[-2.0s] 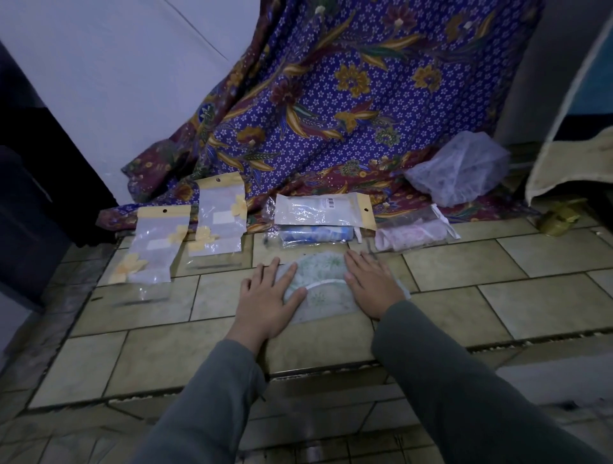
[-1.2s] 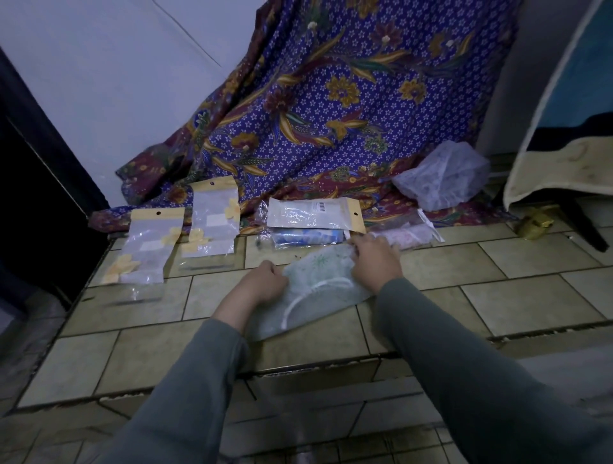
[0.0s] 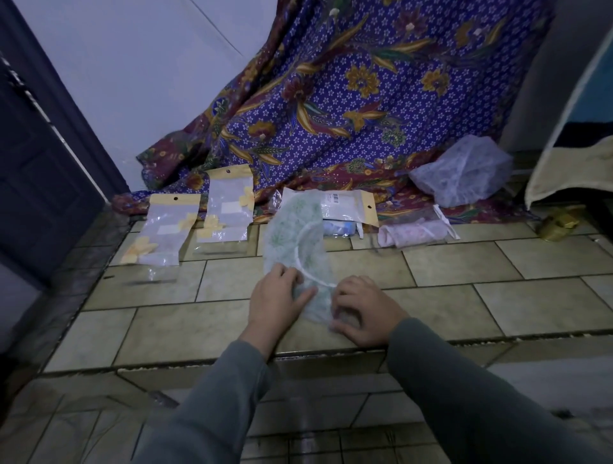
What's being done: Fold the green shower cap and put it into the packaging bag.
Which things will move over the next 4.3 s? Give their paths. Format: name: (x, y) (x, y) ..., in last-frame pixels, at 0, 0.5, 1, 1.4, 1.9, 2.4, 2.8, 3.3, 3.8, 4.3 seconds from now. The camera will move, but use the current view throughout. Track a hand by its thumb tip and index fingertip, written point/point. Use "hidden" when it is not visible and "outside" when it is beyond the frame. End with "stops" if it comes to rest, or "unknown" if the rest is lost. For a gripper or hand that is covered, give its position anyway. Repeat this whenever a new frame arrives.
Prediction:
green shower cap: (300, 256) (302, 251) (302, 247) (299, 245) (293, 247) (295, 243) (297, 244) (296, 244) (298, 243) (304, 245)
left hand: (314, 288)/(300, 284) (328, 320)/(320, 302) (318, 298)/(315, 294) (314, 298)/(317, 295) (315, 307)/(314, 293) (310, 297)/(309, 295) (301, 284)/(299, 289) (300, 292)/(301, 290) (307, 295)/(299, 285) (297, 287)/(293, 294)
right hand: (327, 322)/(334, 314) (329, 297)/(338, 304) (330, 290)/(334, 288) (329, 285)/(334, 282) (324, 302)/(327, 294) (327, 280)/(329, 285) (328, 272)/(332, 279) (322, 284)/(336, 284) (325, 291)/(328, 288) (331, 277)/(332, 283)

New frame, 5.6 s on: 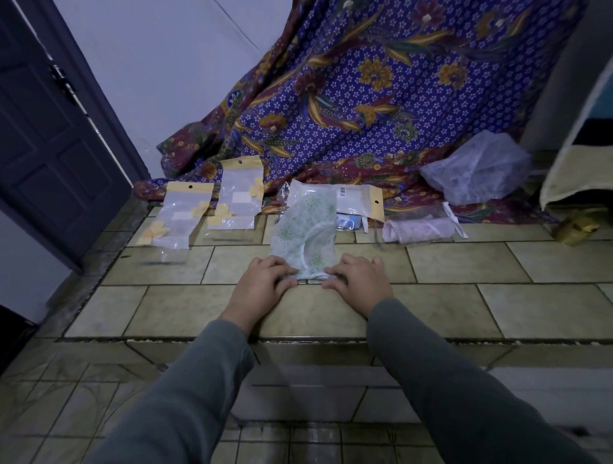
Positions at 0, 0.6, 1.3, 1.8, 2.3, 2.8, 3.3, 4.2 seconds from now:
left hand: (295, 280)/(295, 270) (294, 275)/(288, 282) (298, 270)/(293, 274) (292, 278)/(291, 269) (289, 269)/(289, 270) (289, 264)/(288, 263) (299, 270)/(302, 259) (295, 258)/(291, 262)
right hand: (321, 277)/(323, 265) (334, 271)/(332, 278) (325, 267)/(325, 268) (323, 271)/(326, 264) (331, 266)/(335, 273) (330, 255)/(329, 256) (319, 270)/(320, 259) (327, 252)/(328, 258)

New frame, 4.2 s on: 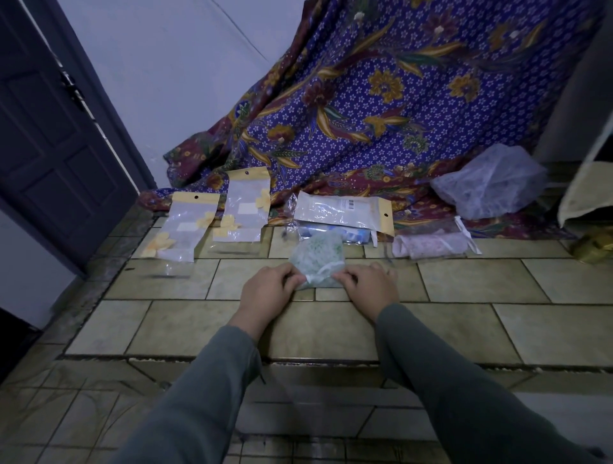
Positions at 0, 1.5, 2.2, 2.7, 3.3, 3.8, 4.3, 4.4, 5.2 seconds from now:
green shower cap: (317, 261) (320, 269) (318, 265) (319, 269) (320, 278) (322, 277) stops
left hand: (302, 274)/(298, 277) (298, 274)/(298, 278) (304, 280)/(307, 272) (307, 281)/(306, 274) (302, 276)/(305, 279) (305, 274)/(314, 274) (318, 284)/(315, 274) (317, 283)/(315, 277) (312, 268)/(313, 267)
right hand: (335, 268)/(336, 274) (338, 271)/(339, 276) (334, 268)/(332, 270) (331, 278)/(332, 268) (337, 270)/(339, 276) (335, 268)/(335, 266) (331, 282)/(335, 271) (333, 279)/(336, 274) (335, 268)/(337, 262)

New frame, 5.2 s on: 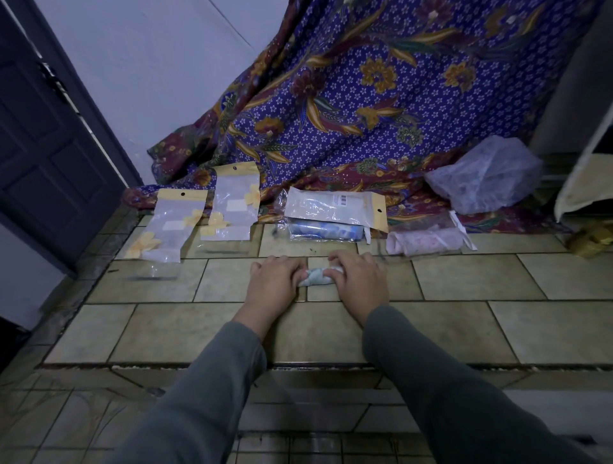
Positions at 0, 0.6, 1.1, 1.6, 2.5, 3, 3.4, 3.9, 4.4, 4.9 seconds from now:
green shower cap: (317, 276) (314, 278) (289, 263) (213, 240) (220, 180) (294, 242) (294, 283) (285, 290) (299, 286) (297, 274)
packaging bag with yellow header: (233, 203) (233, 203) (233, 203) (230, 200) (279, 222) (360, 290) (362, 305) (372, 302) (371, 295) (383, 301)
left hand: (303, 267)/(305, 265) (320, 287)/(308, 272) (281, 269)/(269, 279) (209, 241)/(205, 254) (215, 176)/(229, 191) (295, 229)/(301, 237) (305, 264)/(290, 286) (296, 273)/(271, 284) (304, 276)/(295, 278) (291, 274)/(287, 263)
right hand: (326, 266)/(329, 261) (321, 282)/(328, 275) (302, 249)/(304, 236) (249, 236)/(242, 225) (276, 171)/(279, 184) (337, 234)/(338, 237) (317, 278)/(325, 265) (331, 274)/(331, 274) (325, 282)/(325, 276) (336, 275)/(337, 269)

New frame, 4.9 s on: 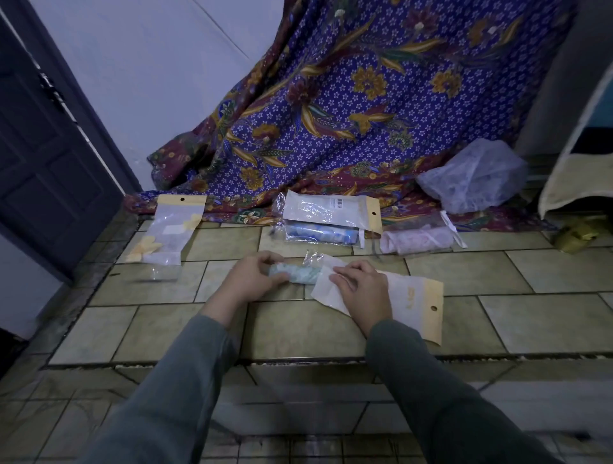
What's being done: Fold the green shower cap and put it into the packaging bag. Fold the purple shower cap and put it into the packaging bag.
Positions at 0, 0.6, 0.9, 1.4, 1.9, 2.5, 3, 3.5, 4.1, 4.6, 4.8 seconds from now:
packaging bag with yellow header: (377, 297) (369, 294) (368, 291) (357, 242) (351, 202) stops
purple shower cap: (475, 176) (475, 176) (475, 176) (475, 176) (475, 176) (475, 176) (474, 172) (409, 191) (329, 272) (337, 280) (323, 270)
left hand: (289, 273)/(285, 263) (302, 268)/(303, 268) (315, 259)/(314, 268) (288, 271)/(283, 259) (292, 272)/(284, 266) (362, 266)/(354, 251) (376, 266)/(363, 258) (380, 240)/(360, 228) (312, 224)/(309, 233) (327, 262)/(312, 258) (292, 237)/(290, 237)
right hand: (332, 274)/(333, 268) (337, 285)/(330, 272) (336, 281)/(331, 268) (337, 220)/(336, 211) (332, 189)/(325, 178) (410, 211)/(415, 195) (433, 195)/(446, 184) (458, 171)/(458, 155) (371, 241)/(359, 247) (378, 257)/(373, 246) (368, 233)/(359, 209)

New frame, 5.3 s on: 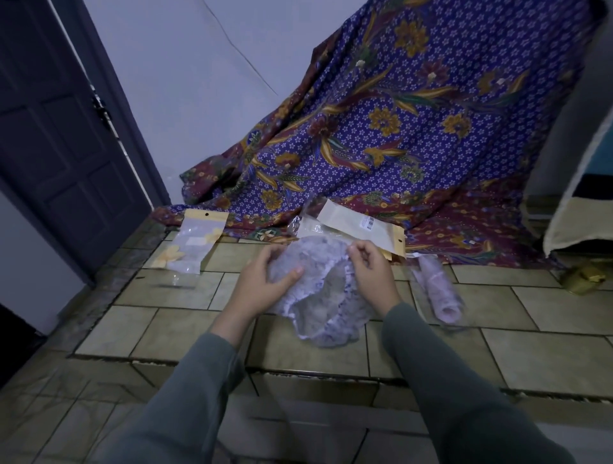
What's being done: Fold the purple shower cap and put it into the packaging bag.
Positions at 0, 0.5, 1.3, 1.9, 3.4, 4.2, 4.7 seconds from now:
purple shower cap: (318, 291) (312, 315) (309, 318) (306, 327) (281, 311) (292, 318) (298, 317)
left hand: (302, 268)/(289, 256) (300, 249)/(301, 256) (269, 275)/(262, 279) (304, 266)/(295, 257) (300, 308)/(255, 289) (293, 291)/(273, 278) (285, 332)/(272, 315)
right hand: (348, 248)/(345, 252) (324, 274)/(313, 241) (358, 281)/(356, 275) (329, 264)/(323, 261) (317, 295)/(320, 278) (315, 300)/(323, 278) (315, 334)/(318, 315)

